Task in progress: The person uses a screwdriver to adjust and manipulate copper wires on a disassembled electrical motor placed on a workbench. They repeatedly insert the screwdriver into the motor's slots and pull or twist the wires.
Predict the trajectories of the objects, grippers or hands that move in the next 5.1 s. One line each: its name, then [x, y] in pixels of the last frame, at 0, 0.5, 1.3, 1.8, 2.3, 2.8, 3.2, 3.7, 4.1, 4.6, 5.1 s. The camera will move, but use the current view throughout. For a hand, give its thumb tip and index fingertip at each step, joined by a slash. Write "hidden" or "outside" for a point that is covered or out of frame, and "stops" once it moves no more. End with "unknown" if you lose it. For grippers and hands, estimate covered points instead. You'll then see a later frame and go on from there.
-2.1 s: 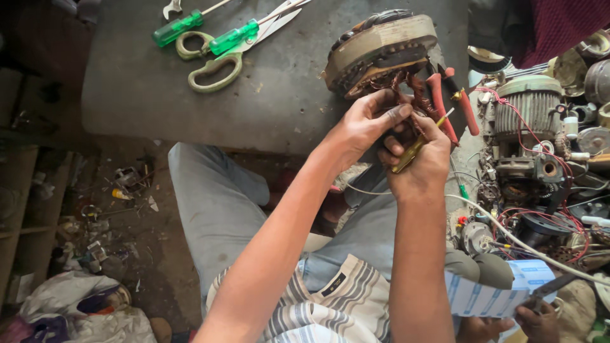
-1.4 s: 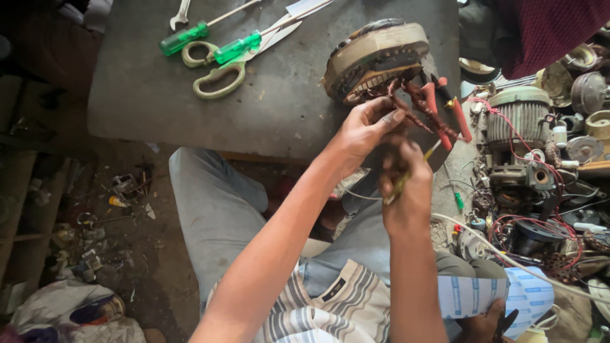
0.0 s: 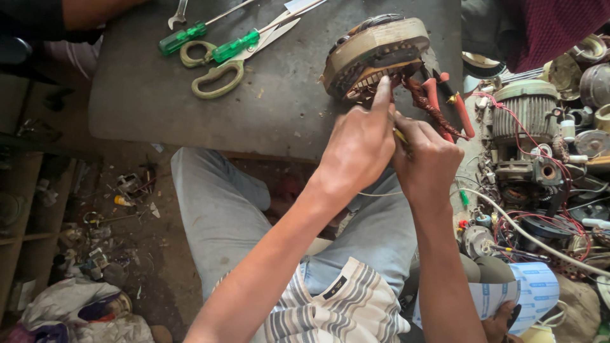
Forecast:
round motor stator with copper wires: [376, 57] [375, 59] [382, 83] [377, 84] [366, 59] [365, 60] [365, 59] [378, 55] [380, 54] [383, 57] [386, 55]
small yellow screwdriver: [400, 136] [423, 128] [436, 157] [418, 102] [411, 51] [409, 52] [406, 52] [407, 122] [377, 93] [396, 113] [395, 149]
left hand: [390, 115]/[384, 81] [376, 113]/[374, 100] [392, 128]/[398, 114] [387, 129]/[393, 118] [387, 120]/[389, 104] [375, 121]/[366, 126] [382, 124]/[367, 136] [353, 97]/[350, 38] [349, 96]/[345, 41] [354, 98]/[352, 47] [356, 98]/[352, 46]
right hand: [395, 131]/[395, 113] [404, 113]/[402, 114] [410, 142]/[409, 134] [385, 90]/[409, 56] [379, 51]/[393, 21] [377, 52]/[392, 19] [374, 47]/[389, 17] [394, 103]/[397, 90] [366, 87]/[385, 78] [385, 97]/[393, 106] [380, 145]/[392, 120]

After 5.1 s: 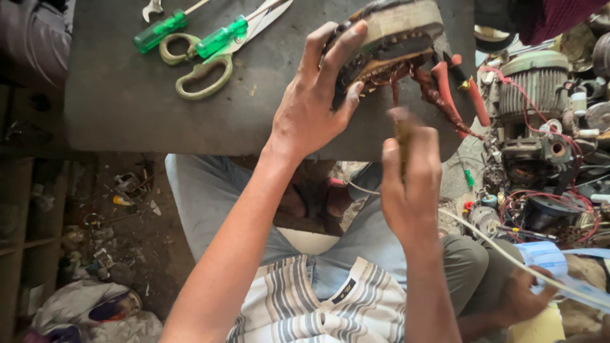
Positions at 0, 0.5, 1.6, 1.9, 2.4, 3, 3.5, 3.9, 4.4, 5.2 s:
round motor stator with copper wires: [391, 40] [390, 38] [390, 37] [389, 37] [392, 35] [390, 37] [392, 37] [390, 40] [384, 37] [377, 33]
small yellow screwdriver: [403, 145] [388, 122] [385, 115] [389, 98] [405, 108] [402, 76] [440, 113] [425, 125] [407, 133] [400, 146]
left hand: [358, 89]/[353, 32] [357, 89]/[353, 32] [358, 89]/[358, 33] [360, 88]/[362, 31] [365, 88]/[364, 30] [368, 86]/[365, 26] [366, 87]/[364, 28] [361, 86]/[359, 28] [370, 97]/[391, 86] [385, 97]/[397, 87]
right hand: [387, 140]/[399, 113] [381, 113]/[389, 91] [377, 103]/[383, 83] [385, 88]/[388, 74] [391, 107]/[414, 86] [394, 73]/[399, 69] [428, 96]/[434, 98] [416, 107]/[406, 112] [404, 110]/[394, 112] [388, 118]/[392, 119]

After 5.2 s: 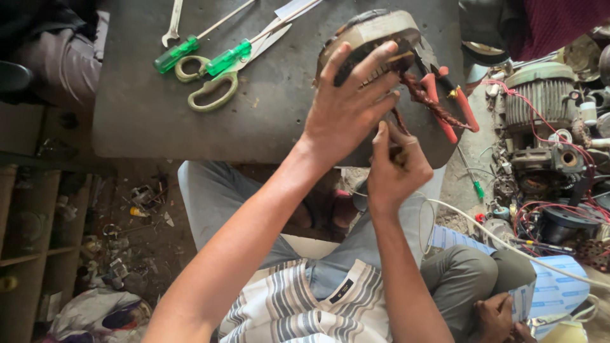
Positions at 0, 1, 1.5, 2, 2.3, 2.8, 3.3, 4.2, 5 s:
round motor stator with copper wires: [370, 50] [372, 53] [372, 54] [374, 55] [376, 57] [379, 59] [382, 57] [382, 55] [375, 58]
small yellow screwdriver: [396, 152] [418, 172] [411, 160] [398, 170] [365, 166] [383, 136] [396, 121] [388, 115] [371, 120]
left hand: [380, 106]/[390, 97] [374, 106]/[383, 102] [376, 107]/[384, 102] [379, 109]/[388, 99] [356, 110]/[330, 42] [360, 111]/[328, 37] [366, 110]/[330, 38] [366, 111]/[331, 37] [357, 110]/[328, 38]
right hand: [383, 126]/[388, 127] [408, 146]/[410, 141] [402, 133]/[392, 130] [393, 144]/[386, 150] [358, 173]/[365, 139] [378, 135]/[386, 118] [390, 117]/[392, 107] [387, 113]/[390, 101] [375, 103]/[386, 98]

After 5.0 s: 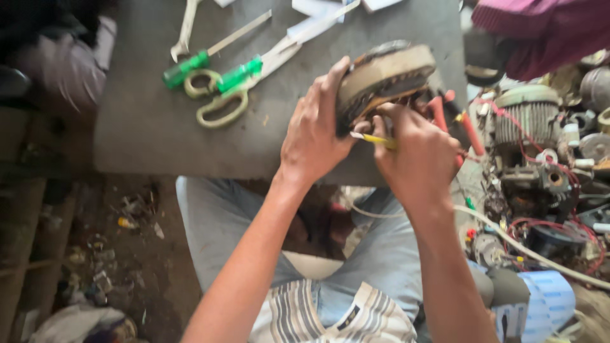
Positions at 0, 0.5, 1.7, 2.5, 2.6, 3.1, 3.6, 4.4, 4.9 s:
round motor stator with copper wires: [385, 81] [375, 90] [369, 90] [370, 86] [371, 85] [371, 86] [372, 85] stops
small yellow screwdriver: [376, 140] [365, 133] [421, 156] [390, 172] [399, 175] [418, 164] [388, 192] [413, 171] [398, 171]
left hand: [363, 130]/[340, 60] [352, 132]/[331, 72] [383, 138]/[396, 128] [391, 133]/[396, 125] [391, 134]/[396, 126] [387, 140]/[393, 124] [396, 136]/[394, 123] [391, 132]/[392, 123] [396, 129]/[398, 119]
right hand: [382, 124]/[393, 119] [365, 121]/[379, 120] [401, 145]/[398, 143] [394, 150]/[404, 141] [399, 151]/[409, 143] [399, 148]/[393, 148] [393, 168]/[413, 147] [392, 154]/[380, 152] [392, 151]/[390, 155]

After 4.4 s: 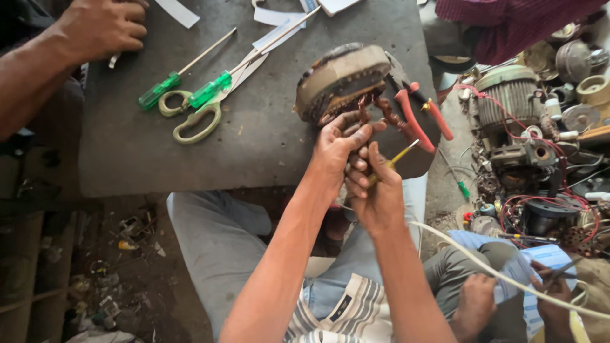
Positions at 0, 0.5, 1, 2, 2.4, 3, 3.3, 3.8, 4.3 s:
small yellow screwdriver: [392, 162] [378, 164] [395, 163] [362, 144] [362, 141] [359, 138] stops
left hand: [366, 127]/[367, 118] [369, 124]/[371, 114] [370, 138]/[367, 120] [328, 122]/[309, 72] stops
right hand: [369, 148]/[358, 147] [369, 145]/[369, 149] [379, 154]/[383, 152] [358, 146]/[362, 126] [358, 140]/[360, 122] stops

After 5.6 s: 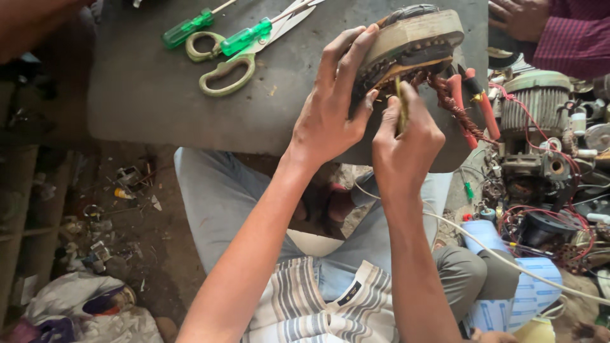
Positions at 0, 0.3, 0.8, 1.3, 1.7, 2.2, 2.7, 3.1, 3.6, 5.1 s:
small yellow screwdriver: [401, 105] [400, 122] [399, 100] [443, 132] [432, 136] [440, 125] [441, 117] [467, 101] [457, 126] [435, 145]
left hand: [371, 94]/[367, 34] [370, 96]/[366, 36] [371, 94]/[367, 34] [373, 94]/[371, 30] [403, 129]/[408, 93] [401, 115]/[423, 90] [406, 114]/[413, 90] [416, 98]/[431, 103] [420, 104]/[433, 95] [408, 125]/[404, 114]
right hand: [396, 101]/[402, 81] [399, 129]/[409, 109] [402, 88]/[407, 86] [435, 112]/[441, 107] [425, 118]/[432, 110] [433, 115]/[442, 94] [434, 115]/[439, 103] [445, 104]/[452, 97] [429, 118]/[433, 116] [420, 135]/[429, 128]

